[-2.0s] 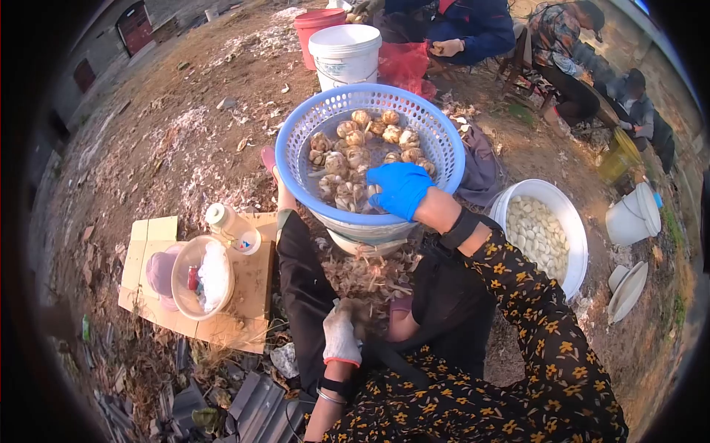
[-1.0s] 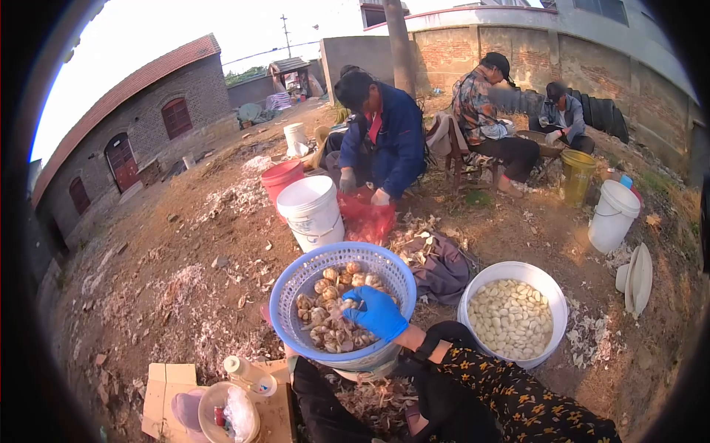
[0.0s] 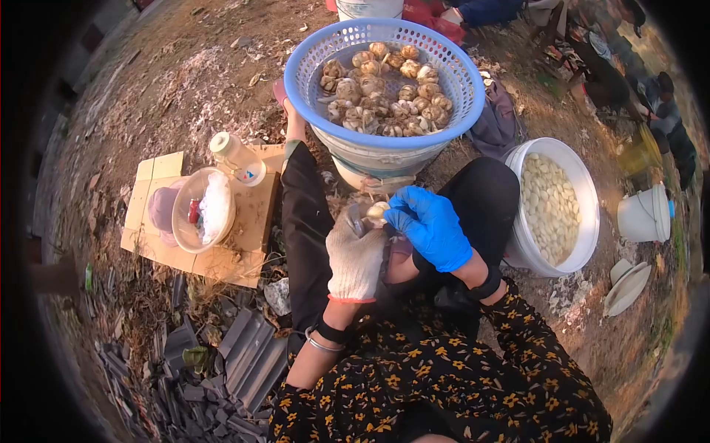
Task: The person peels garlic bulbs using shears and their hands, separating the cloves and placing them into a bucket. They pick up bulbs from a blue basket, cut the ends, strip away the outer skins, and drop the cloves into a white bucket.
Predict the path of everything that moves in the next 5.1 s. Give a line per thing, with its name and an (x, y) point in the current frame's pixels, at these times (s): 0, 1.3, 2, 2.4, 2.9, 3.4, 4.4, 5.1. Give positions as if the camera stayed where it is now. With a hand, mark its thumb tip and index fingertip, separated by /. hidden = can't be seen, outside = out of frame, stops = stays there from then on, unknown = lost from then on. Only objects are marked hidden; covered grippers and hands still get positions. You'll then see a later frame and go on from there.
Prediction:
small metal shears: (357, 225) (367, 225) (371, 233) (371, 233) (370, 233) (375, 238) (379, 243) (384, 240)
small garlic cluster: (377, 213) (387, 221) (386, 239) (391, 239) (391, 239) (396, 240) (405, 260) (403, 245)
peeled garlic cloves: hidden hidden hidden (404, 225) (401, 223) (412, 232) (420, 236) hidden
left hand: (380, 226)/(374, 208) (393, 242)/(392, 214) (393, 255)/(390, 242) (391, 258)/(392, 237) (394, 250)/(395, 231) (393, 256)/(396, 241) (402, 266)/(396, 256) (402, 252)/(407, 236)
right hand: (388, 218)/(394, 208) (406, 216)/(400, 207) (393, 233)/(395, 225) (406, 215)/(392, 220) (403, 215)/(390, 212) (394, 238)/(398, 227) (406, 237)/(402, 235) (560, 210)/(571, 187)

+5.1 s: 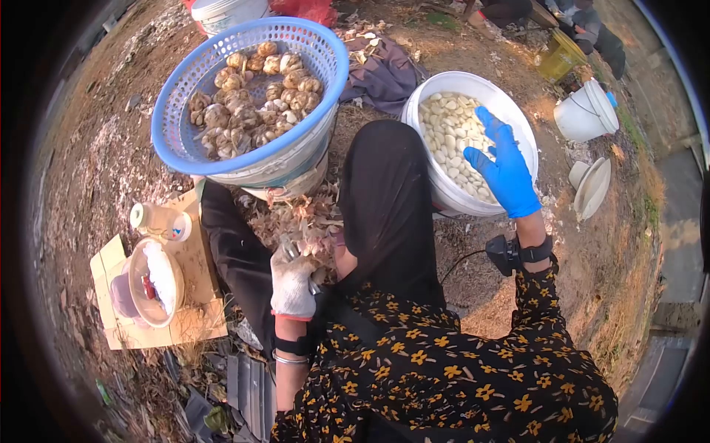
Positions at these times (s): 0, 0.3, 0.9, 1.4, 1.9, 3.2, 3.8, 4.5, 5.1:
small metal shears: (293, 253) (295, 252) (295, 255) (262, 269) (265, 254) (279, 256) (290, 258) (264, 262) (273, 252)
small garlic cluster: (314, 249) (320, 244) (316, 250) (318, 231) (313, 236) (313, 235) (315, 235) (307, 231) (294, 245)
left hand: (315, 257)/(315, 238) (320, 257)/(316, 240) (322, 264)/(318, 252) (257, 247)/(269, 244) (247, 247)/(258, 238) (294, 250)/(285, 237) (298, 247)/(291, 239) (271, 252)/(272, 245) (296, 248)/(293, 244)
right hand: (471, 145)/(477, 115) (374, 216)/(369, 185) (317, 258)/(304, 243) (312, 242)/(311, 228) (311, 245)/(308, 228) (309, 244)/(312, 238) (312, 242)/(313, 240) (311, 239)/(298, 223) (309, 237)/(297, 219)

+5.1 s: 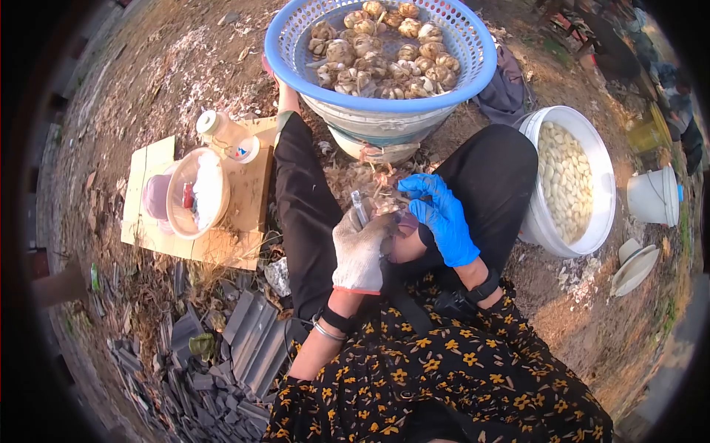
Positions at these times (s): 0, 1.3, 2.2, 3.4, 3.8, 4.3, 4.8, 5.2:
small metal shears: (361, 210) (365, 213) (372, 219) (370, 219) (367, 211) (369, 194) (361, 200) (344, 202)
small garlic cluster: (387, 212) (391, 217) (392, 232) (395, 225) hidden hidden hidden hidden
peeled garlic cloves: hidden hidden hidden (430, 203) (457, 210) (542, 184) hidden hidden
left hand: (388, 215)/(386, 210) (388, 227)/(389, 213) (391, 240)/(392, 231) (391, 242)/(398, 213) (396, 223)/(392, 202) (393, 198)/(384, 180) (382, 204)/(380, 194) (365, 198)/(368, 193)
right hand: (409, 210)/(403, 187) (400, 207)/(397, 207) (388, 221)/(388, 216) (431, 188)/(418, 188) (467, 189)/(439, 189) (548, 192)/(534, 154) (607, 171)/(618, 150) (493, 46)/(483, 27)

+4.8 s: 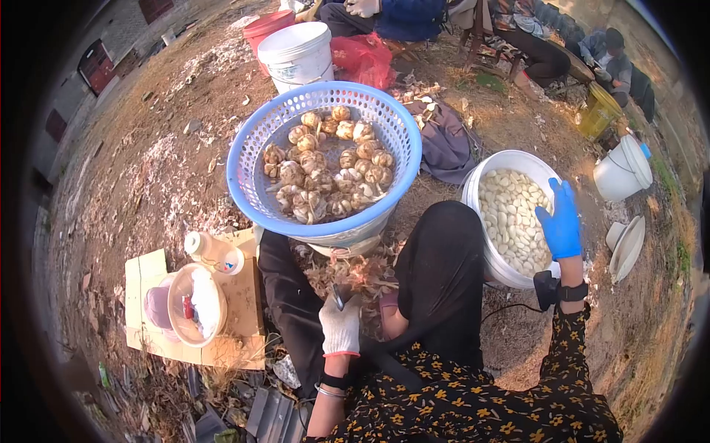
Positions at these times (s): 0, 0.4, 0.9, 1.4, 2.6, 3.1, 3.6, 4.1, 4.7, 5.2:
small metal shears: (338, 299) (324, 305) (309, 304) (294, 323) (327, 335) (314, 317) (314, 317) (330, 305) (325, 331) (330, 330)
whole garlic bulb: (364, 133) (364, 133) (358, 133) (365, 131) (369, 306) (370, 311) (371, 318) (379, 333) (373, 316) (374, 316)
left hand: (356, 299)/(353, 290) (340, 298)/(342, 293) (328, 302)/(329, 294) (298, 310)/(314, 302) (349, 334)/(344, 317) (335, 319)/(330, 301) (338, 317)/(336, 306) (343, 304)/(339, 297) (344, 327)/(337, 311) (349, 323)/(344, 312)
right hand: (547, 202)/(552, 176) (405, 147)/(394, 131) (356, 141)/(356, 125) (371, 119)/(359, 117) (370, 288)/(350, 292) (366, 284)/(356, 305) (359, 308)/(355, 305) (374, 326)/(363, 325) (377, 316)/(359, 301) (370, 321)/(360, 306)

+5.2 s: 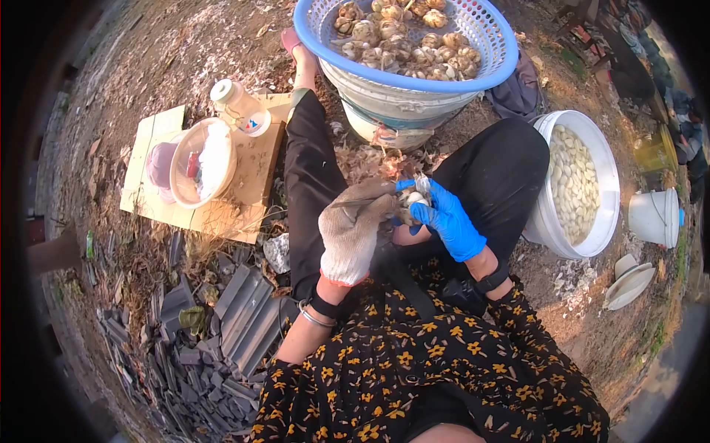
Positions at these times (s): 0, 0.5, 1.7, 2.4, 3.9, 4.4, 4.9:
small metal shears: (361, 203) (352, 182) (358, 190) (349, 200) (356, 186) (362, 201) (370, 196)
whole garlic bulb: (414, 205) (406, 228) (409, 223) (419, 202) (408, 218) (417, 204) (420, 204)
left hand: (387, 200)/(385, 185) (368, 180)/(367, 180) (368, 187)/(368, 184) (369, 195)/(361, 180) (372, 189)/(368, 184) (386, 201)/(383, 189) (389, 197)/(387, 191)
right hand: (412, 207)/(401, 189) (419, 236)/(390, 200) (411, 240)/(397, 199) (411, 217)/(416, 185) (407, 229)/(402, 195) (403, 219)/(413, 184) (405, 218)/(420, 189)

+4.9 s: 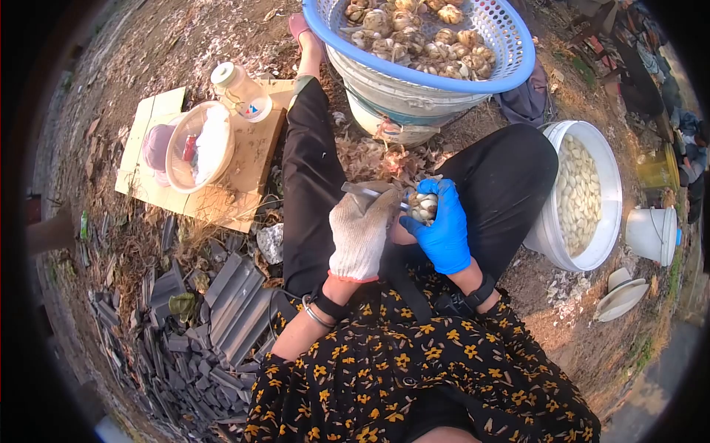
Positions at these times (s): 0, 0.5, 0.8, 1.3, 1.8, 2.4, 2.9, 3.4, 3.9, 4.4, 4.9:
small metal shears: (371, 194) (358, 188) (368, 204) (364, 188) (364, 193) (356, 194) (354, 193) (342, 184) (349, 191) (390, 203) (366, 166)
whole garlic bulb: (422, 206) (423, 200) (420, 199) (419, 210) (409, 215) (418, 207) (413, 214) (417, 193) (424, 190) (420, 198) (441, 186)
left hand: (390, 196)/(389, 189) (375, 187)/(372, 179) (395, 207)/(391, 186) (381, 189)/(382, 186) (370, 195)/(375, 191) (378, 193)/(377, 182) (371, 190)/(369, 188) (355, 174)/(355, 174) (362, 183)/(361, 180) (402, 204)/(398, 194) (383, 157)/(380, 150)
right hand: (405, 219)/(424, 190) (409, 220)/(422, 181) (408, 218)/(419, 182) (403, 227)/(413, 192) (407, 232)/(404, 197) (401, 224)/(415, 189) (400, 233)/(408, 195) (418, 197)/(414, 172) (439, 188)/(426, 166) (414, 205)/(418, 184) (454, 173)/(435, 162)

